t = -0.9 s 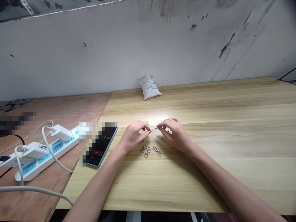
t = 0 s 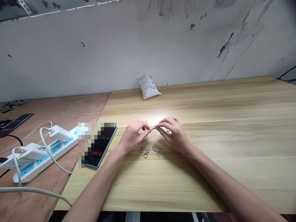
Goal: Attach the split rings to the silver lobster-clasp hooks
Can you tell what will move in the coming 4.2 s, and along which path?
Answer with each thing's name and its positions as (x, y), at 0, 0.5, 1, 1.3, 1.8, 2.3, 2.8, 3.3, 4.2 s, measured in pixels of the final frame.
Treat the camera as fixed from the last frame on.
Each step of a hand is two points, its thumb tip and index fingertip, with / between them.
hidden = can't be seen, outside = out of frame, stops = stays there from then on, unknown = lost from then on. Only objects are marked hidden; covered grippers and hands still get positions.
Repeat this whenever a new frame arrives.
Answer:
left hand: (150, 130)/(150, 131) (150, 130)/(150, 131) (152, 130)/(150, 132) (152, 131)/(152, 126) (155, 133)/(153, 135) (156, 137)/(157, 132) (155, 137)/(155, 136) (156, 137)/(154, 137) (156, 137)/(154, 139)
right hand: (158, 127)/(155, 128) (158, 126)/(156, 128) (158, 127)/(155, 129) (157, 128)/(155, 129) (159, 127)/(156, 130) (159, 127)/(156, 130) (159, 128)/(157, 131) (157, 129)/(156, 133) (156, 131)/(155, 135)

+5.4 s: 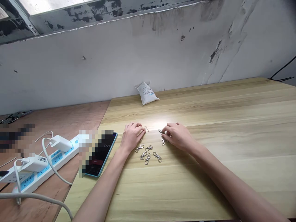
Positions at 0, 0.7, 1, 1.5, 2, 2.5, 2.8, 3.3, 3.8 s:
silver lobster-clasp hook: (160, 131) (158, 134) (157, 138) (156, 133) (153, 131) (153, 131) (153, 131) (152, 132) (152, 135)
small metal split ring: (147, 131) (148, 132) (149, 134) (154, 134) (152, 131) (151, 130) (151, 131) (150, 131) (150, 135)
left hand: (145, 131)/(145, 131) (148, 134)/(151, 134) (149, 134)/(151, 135) (154, 135)/(155, 136) (154, 133)/(153, 133) (153, 133)/(151, 130) (152, 134)/(152, 131) (151, 132)/(149, 132) (149, 136)/(151, 136)
right hand: (164, 133)/(164, 135) (161, 133)/(161, 136) (158, 136)/(160, 139) (157, 133)/(157, 135) (152, 135)/(150, 138) (152, 135)/(150, 138) (152, 136)/(149, 138) (153, 135)/(152, 141) (155, 133)/(156, 142)

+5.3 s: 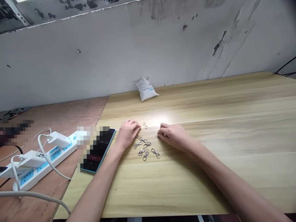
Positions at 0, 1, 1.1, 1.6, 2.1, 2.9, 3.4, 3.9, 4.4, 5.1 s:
silver lobster-clasp hook: (157, 135) (155, 137) (155, 137) (158, 136) (159, 133) (156, 132) (155, 131) (154, 131) (153, 129) (148, 137)
small metal split ring: hidden (142, 130) (145, 131) (154, 131) (154, 132) (154, 132) (154, 132) (153, 131) (152, 129) (145, 136)
left hand: (140, 127)/(141, 130) (142, 131)/(146, 130) (143, 133)/(147, 132) (152, 132)/(156, 130) (152, 134)/(154, 136) (153, 133)/(154, 134) (155, 133)/(155, 133) (155, 131)/(154, 132) (152, 130)/(151, 130) (145, 136)/(147, 139)
right hand: (160, 133)/(160, 136) (159, 136)/(159, 138) (159, 136)/(158, 138) (162, 135)/(161, 137) (163, 133)/(161, 135) (160, 131)/(159, 134) (154, 136)/(149, 134) (153, 134)/(151, 136) (154, 131)/(152, 133) (172, 129)/(173, 131)

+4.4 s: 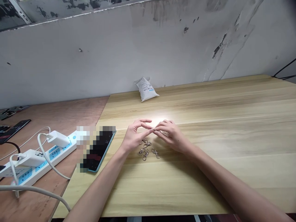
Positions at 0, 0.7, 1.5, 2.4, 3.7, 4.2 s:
silver lobster-clasp hook: (154, 130) (148, 138) (149, 139) (149, 139) hidden hidden
small metal split ring: (152, 130) (145, 137) hidden hidden hidden hidden
silver lobster-clasp hook: hidden (169, 137) (167, 135) (164, 142) (159, 134) (157, 136)
small metal split ring: (146, 127) (146, 127) hidden (149, 128) (151, 129) (152, 130)
left hand: (153, 131)/(151, 130) (145, 137)/(147, 139) (148, 130)/(149, 132) (150, 128)/(150, 129) (151, 130)/(154, 129) (152, 131)/(152, 132)
right hand: (155, 132)/(153, 134) (172, 130)/(173, 132) (176, 140)/(177, 143) (170, 143)/(169, 145) (162, 133)/(160, 134) (158, 134)/(157, 136)

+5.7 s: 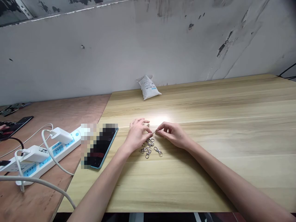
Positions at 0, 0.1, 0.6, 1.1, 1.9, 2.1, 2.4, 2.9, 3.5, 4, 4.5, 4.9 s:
small metal split ring: (153, 133) (153, 133) (153, 134) (153, 135) (152, 128) (154, 125) (155, 127) (156, 128) (156, 126) (154, 128) (154, 131) (157, 129)
left hand: (153, 134)/(152, 136) (153, 134)/(152, 136) (153, 134)/(153, 136) (153, 134)/(152, 136) (152, 126)/(152, 128) (155, 125)/(155, 126) (156, 128)/(156, 127) (155, 128)/(156, 129) (156, 127)/(153, 122) (154, 128)/(154, 129) (152, 132)/(153, 136) (156, 130)/(157, 130)
right hand: (157, 132)/(158, 133) (157, 131)/(157, 133) (156, 133)/(156, 134) (155, 133)/(156, 135) (157, 130)/(156, 132) (158, 127)/(157, 128) (158, 127)/(157, 129) (159, 126)/(159, 128) (160, 124)/(160, 126) (157, 128)/(159, 132) (159, 130)/(160, 135) (159, 125)/(159, 129)

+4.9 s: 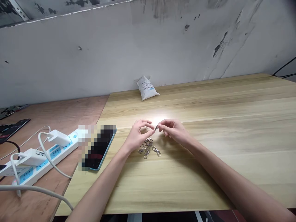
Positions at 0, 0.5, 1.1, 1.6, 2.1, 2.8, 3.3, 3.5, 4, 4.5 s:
silver lobster-clasp hook: (157, 127) (156, 126) (156, 128) (151, 139) stops
silver lobster-clasp hook: hidden hidden hidden (170, 129) (165, 131) (161, 129) (157, 130) (156, 128) stops
small metal split ring: hidden hidden hidden (146, 128) (146, 127) (146, 126) (149, 128) (151, 129) (152, 128) (153, 128)
left hand: (155, 130)/(155, 130) (154, 127)/(155, 128) (151, 127)/(152, 129) (144, 134)/(146, 135) (147, 126)/(146, 128) (146, 126)/(147, 125) (149, 128)/(149, 129) (150, 129)/(151, 130) (152, 129)/(151, 131) (152, 129)/(151, 130)
right hand: (157, 126)/(157, 129) (156, 127)/(156, 132) (158, 127)/(161, 136) (174, 130)/(172, 129) (169, 131)/(167, 133) (163, 129)/(161, 131) (160, 129)/(158, 131) (160, 128)/(159, 130) (159, 127)/(158, 129) (160, 127)/(157, 128)

